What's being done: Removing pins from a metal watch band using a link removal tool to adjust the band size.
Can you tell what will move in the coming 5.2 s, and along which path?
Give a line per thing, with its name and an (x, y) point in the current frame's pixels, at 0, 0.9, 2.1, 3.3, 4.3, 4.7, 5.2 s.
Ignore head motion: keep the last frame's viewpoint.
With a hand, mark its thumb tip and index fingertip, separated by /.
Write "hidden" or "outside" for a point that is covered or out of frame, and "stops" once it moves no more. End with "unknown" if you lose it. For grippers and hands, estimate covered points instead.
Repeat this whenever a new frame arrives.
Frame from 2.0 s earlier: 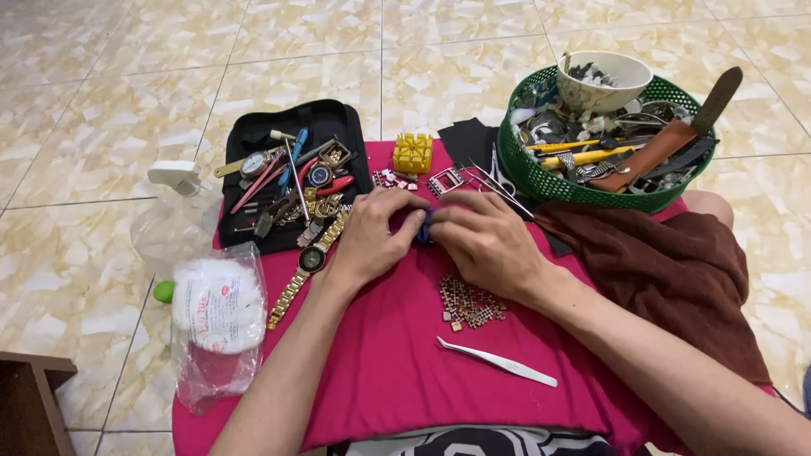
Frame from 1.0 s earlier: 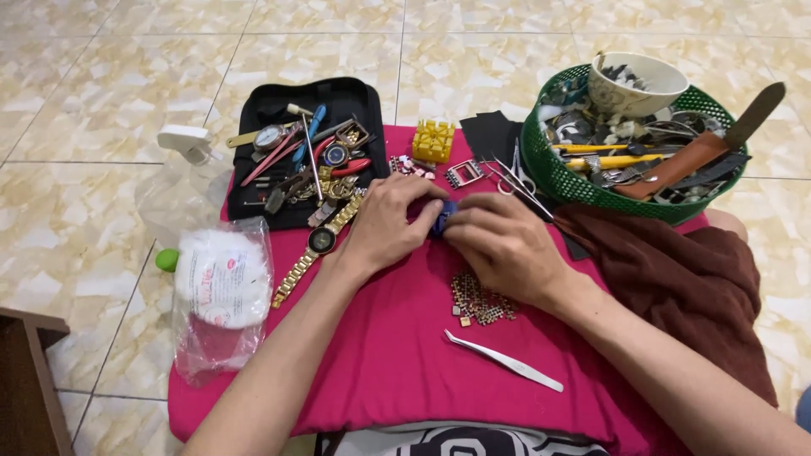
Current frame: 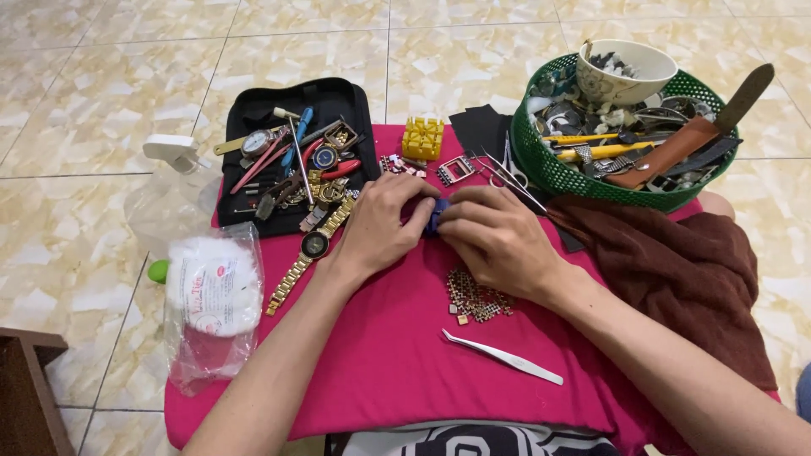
left hand: (431, 203)/(437, 199) (431, 203)/(437, 197) (430, 203)/(436, 199) (441, 245)/(439, 200) stops

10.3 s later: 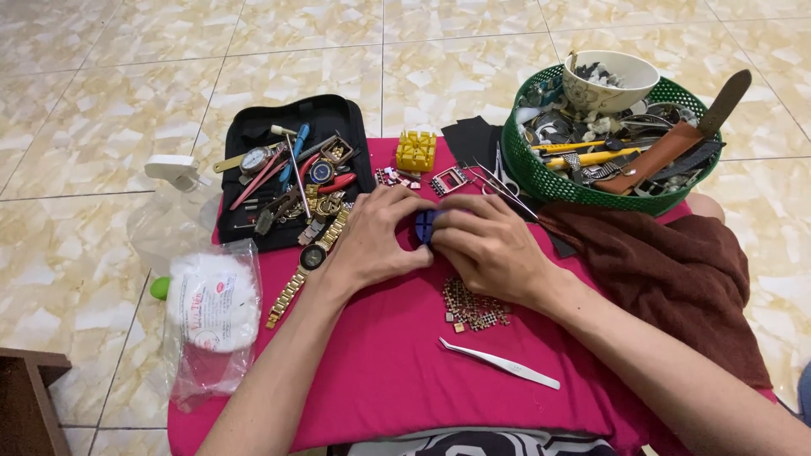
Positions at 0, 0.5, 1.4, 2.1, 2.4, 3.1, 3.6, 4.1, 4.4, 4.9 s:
blue link removal tool: (424, 225) (427, 224) (427, 224) (441, 226) (426, 226) (427, 225) (440, 218) stops
left hand: (426, 254)/(434, 210) (424, 251)/(435, 209) (423, 247)/(434, 210) (425, 258)/(436, 199) (429, 255)/(432, 211) (426, 254)/(430, 210) (432, 254)/(419, 217) (436, 255)/(410, 225) stops
right hand: (435, 239)/(434, 241) (436, 243)/(433, 248) (440, 229)/(436, 228) (455, 210)/(448, 206) (441, 226)/(433, 224) (440, 240)/(433, 238) (452, 230)/(442, 229) (454, 236)/(445, 223) (453, 234)/(438, 216) (450, 250)/(440, 229)

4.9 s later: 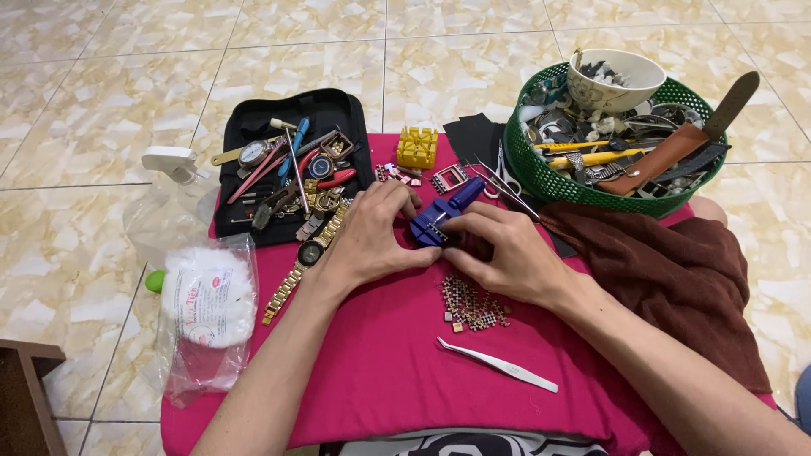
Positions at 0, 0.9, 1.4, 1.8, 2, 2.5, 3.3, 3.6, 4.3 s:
right hand: (450, 249)/(440, 228) (457, 236)/(439, 237) (459, 232)/(438, 231) (460, 233)/(439, 234) (455, 230)/(437, 230) (463, 235)/(439, 235) (461, 239)/(440, 238) (456, 236)/(438, 237) (462, 240)/(444, 240)

